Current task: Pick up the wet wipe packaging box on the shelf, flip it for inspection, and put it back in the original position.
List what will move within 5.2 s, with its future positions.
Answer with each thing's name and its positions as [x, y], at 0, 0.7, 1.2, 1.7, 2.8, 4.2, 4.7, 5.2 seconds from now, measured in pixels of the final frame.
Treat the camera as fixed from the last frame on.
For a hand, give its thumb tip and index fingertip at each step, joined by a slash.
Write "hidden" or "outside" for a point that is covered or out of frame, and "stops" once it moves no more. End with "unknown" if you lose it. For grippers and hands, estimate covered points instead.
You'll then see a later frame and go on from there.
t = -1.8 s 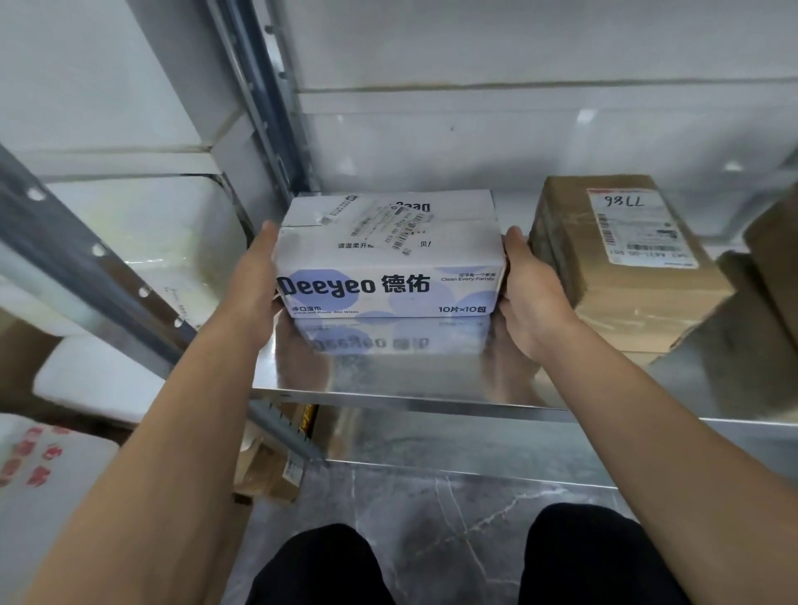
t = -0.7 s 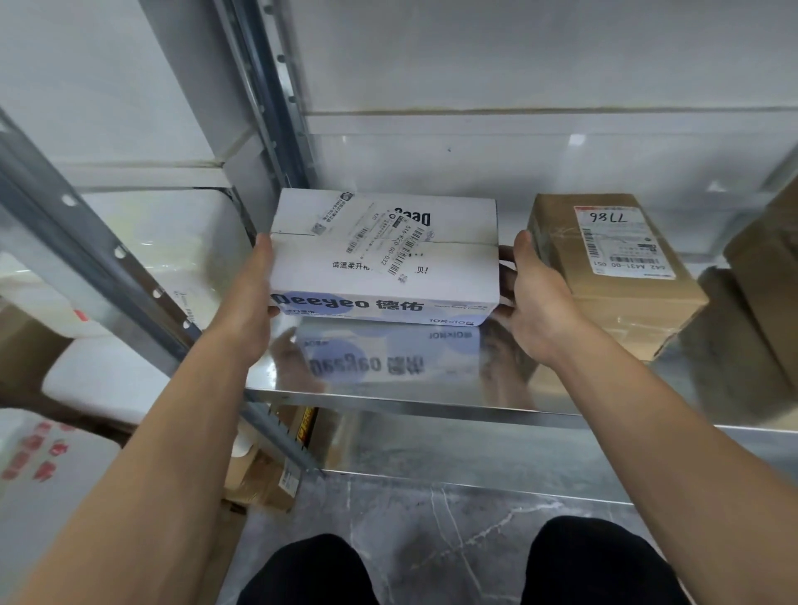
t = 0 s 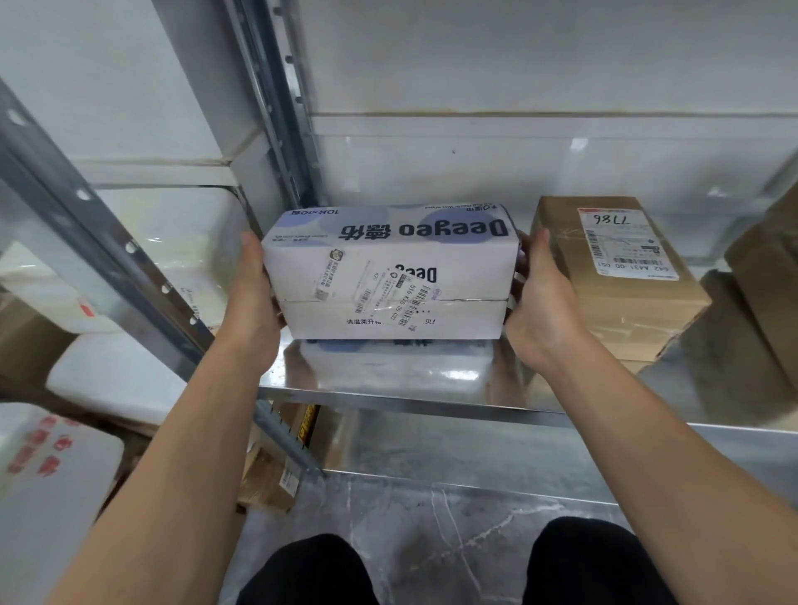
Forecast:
white and purple Deeyeo wet wipe box: [390, 271] [394, 274] [394, 276] [388, 257] [388, 277] [394, 235] [400, 235] [426, 235]
left hand: [243, 230]/[304, 230] [242, 237]/[310, 231] [247, 246]/[309, 237] [227, 217]/[293, 218] [221, 241]/[284, 247] [242, 156]/[288, 155] [324, 188]/[387, 181] [347, 187]/[410, 190]
right hand: [532, 236]/[495, 240] [532, 226]/[481, 252] [536, 237]/[481, 249] [516, 208]/[477, 231] [508, 249]/[504, 216] [479, 281]/[462, 264] [452, 273]/[412, 284] [456, 269]/[412, 280]

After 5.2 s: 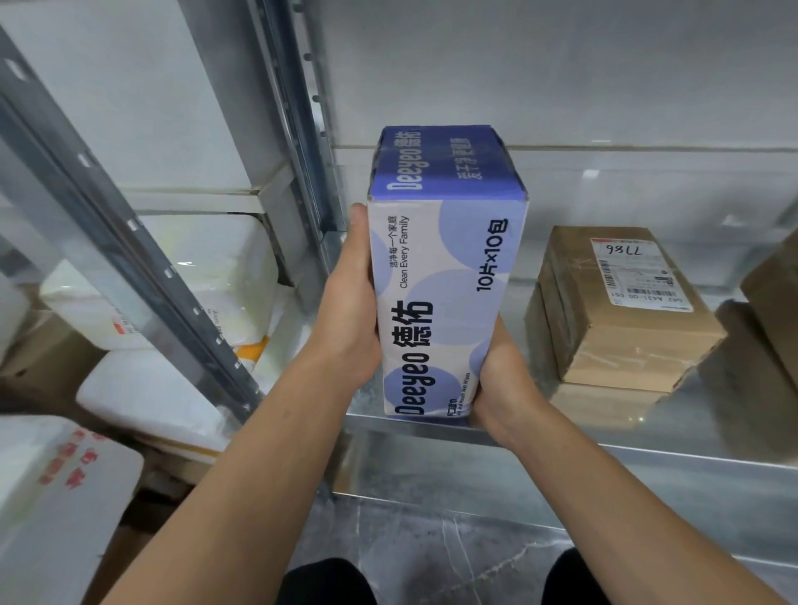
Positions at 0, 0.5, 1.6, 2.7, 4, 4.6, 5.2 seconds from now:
white and purple Deeyeo wet wipe box: [443, 264] [455, 240] [441, 350] [435, 285] [434, 265] [417, 293] [406, 319]
left hand: [371, 220]/[430, 224] [386, 256]/[407, 256] [386, 265]/[429, 288] [365, 219]/[383, 202] [376, 242]/[390, 197] [299, 272]/[308, 275] [309, 280]/[316, 285]
right hand: [471, 296]/[428, 306] [462, 298]/[440, 306] [492, 262]/[464, 246] [507, 210]/[467, 195] [528, 220]/[479, 211] [523, 275]/[523, 244] [484, 281]/[476, 291]

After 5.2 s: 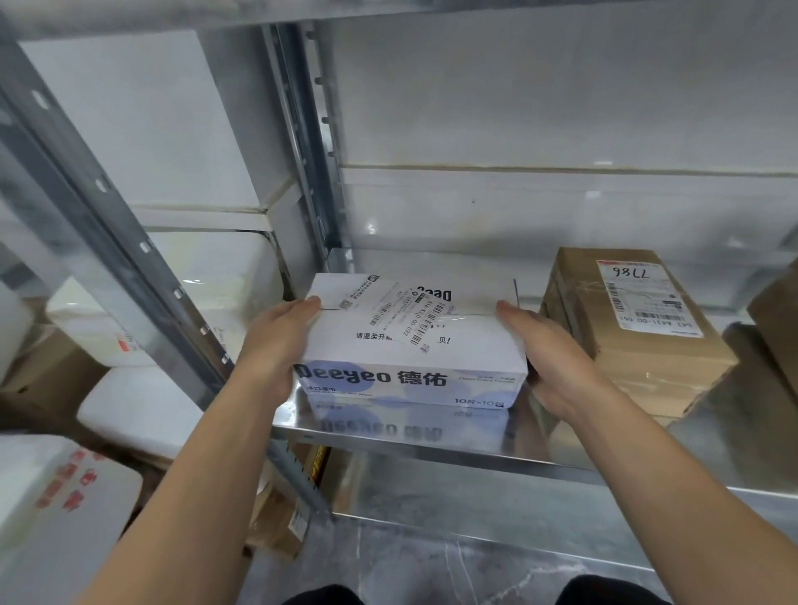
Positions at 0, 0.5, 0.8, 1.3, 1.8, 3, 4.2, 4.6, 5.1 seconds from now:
white and purple Deeyeo wet wipe box: [413, 339] [411, 343] [411, 342] [412, 316] [417, 327] [409, 331] [404, 290] stops
left hand: [316, 300]/[322, 304] [325, 301]/[318, 309] [328, 303]/[318, 308] [315, 296]/[315, 283] [294, 275]/[311, 275] [278, 295]/[306, 304] [332, 199]/[345, 178] [342, 207]/[340, 178] [343, 209]/[340, 176]
right hand: [491, 303]/[483, 312] [475, 320]/[477, 321] [476, 322]/[477, 320] [483, 309]/[487, 285] [524, 273]/[504, 284] [495, 300]/[498, 289] [486, 226]/[448, 247] [427, 195]/[432, 188] [427, 202]/[434, 188]

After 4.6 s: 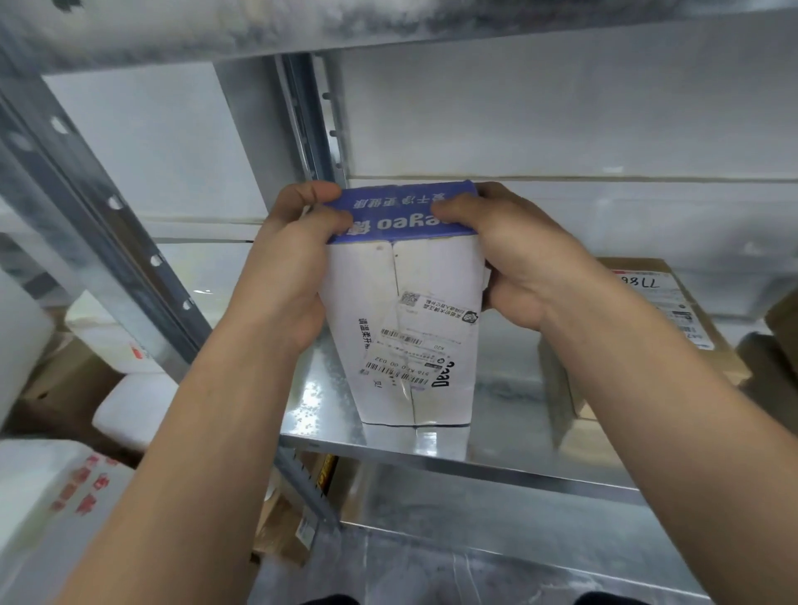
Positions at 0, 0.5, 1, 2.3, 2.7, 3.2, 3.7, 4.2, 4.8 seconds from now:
white and purple Deeyeo wet wipe box: [405, 302] [406, 303] [404, 282] [423, 378] [421, 380] [420, 366] [420, 373] [422, 372] [425, 369]
left hand: [344, 220]/[342, 192] [345, 222]/[342, 191] [327, 191]/[359, 173] [394, 359]/[396, 346] [388, 356]/[388, 347] [369, 327]/[376, 309] [396, 331]/[394, 307] [410, 330]/[401, 307] [414, 333]/[403, 301]
right hand: [428, 207]/[433, 201] [428, 215]/[436, 200] [455, 209]/[451, 199] [441, 351]/[443, 341] [440, 357]/[439, 347] [457, 351]/[462, 307] [457, 321]/[426, 339] [435, 328]/[432, 334] [437, 334]/[425, 336]

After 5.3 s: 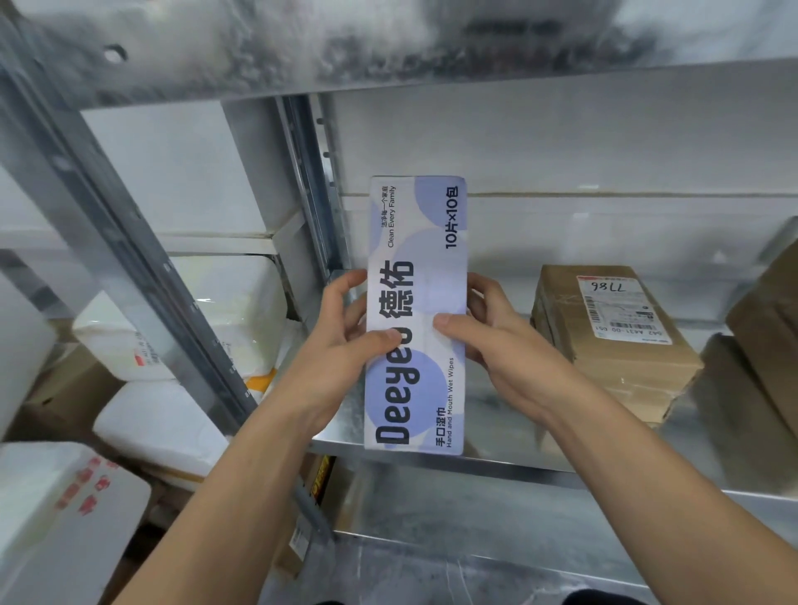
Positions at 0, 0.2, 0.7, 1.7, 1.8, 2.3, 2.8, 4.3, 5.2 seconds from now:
white and purple Deeyeo wet wipe box: [416, 314] [408, 313] [409, 308] [405, 313] [406, 313] [439, 312] [438, 322] [397, 337] [394, 334]
left hand: [397, 337]/[376, 279] [391, 348]/[366, 270] [333, 266]/[372, 272] [356, 254]/[368, 284] [359, 252]/[369, 284] [349, 292]/[371, 314] [345, 359]/[365, 369] [314, 322]/[325, 312] [322, 319]/[314, 311]
right hand: [429, 317]/[445, 278] [454, 276]/[446, 277] [469, 242]/[438, 252] [428, 247]/[410, 265] [427, 248]/[411, 266] [477, 237]/[465, 267] [517, 265]/[502, 274] [486, 338]/[466, 336] [481, 323]/[457, 331]

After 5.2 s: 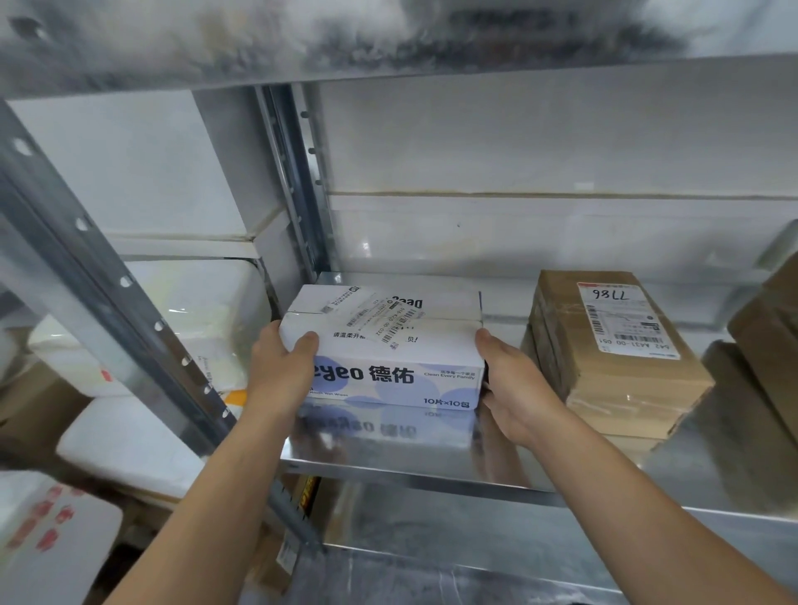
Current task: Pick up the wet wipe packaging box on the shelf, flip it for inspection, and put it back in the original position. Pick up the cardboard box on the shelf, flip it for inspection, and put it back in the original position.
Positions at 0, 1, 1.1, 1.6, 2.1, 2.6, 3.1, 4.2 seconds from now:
small brown cardboard box labeled 7786: [616, 352] [616, 352] [616, 352] [616, 352] [616, 352] [616, 361] [611, 367] [612, 337]
left hand: [308, 331]/[298, 321] [400, 276]/[381, 249] [441, 283]/[423, 252] [569, 309]/[541, 285] [558, 307]/[538, 327] [551, 307]/[555, 328] [553, 324]/[567, 347] [553, 305]/[574, 292]
right hand: [478, 334]/[453, 342] [540, 272]/[526, 270] [590, 259]/[560, 262] [724, 282]/[702, 273] [712, 300]/[668, 320] [684, 312]/[638, 336] [687, 320]/[633, 347] [670, 309]/[627, 327]

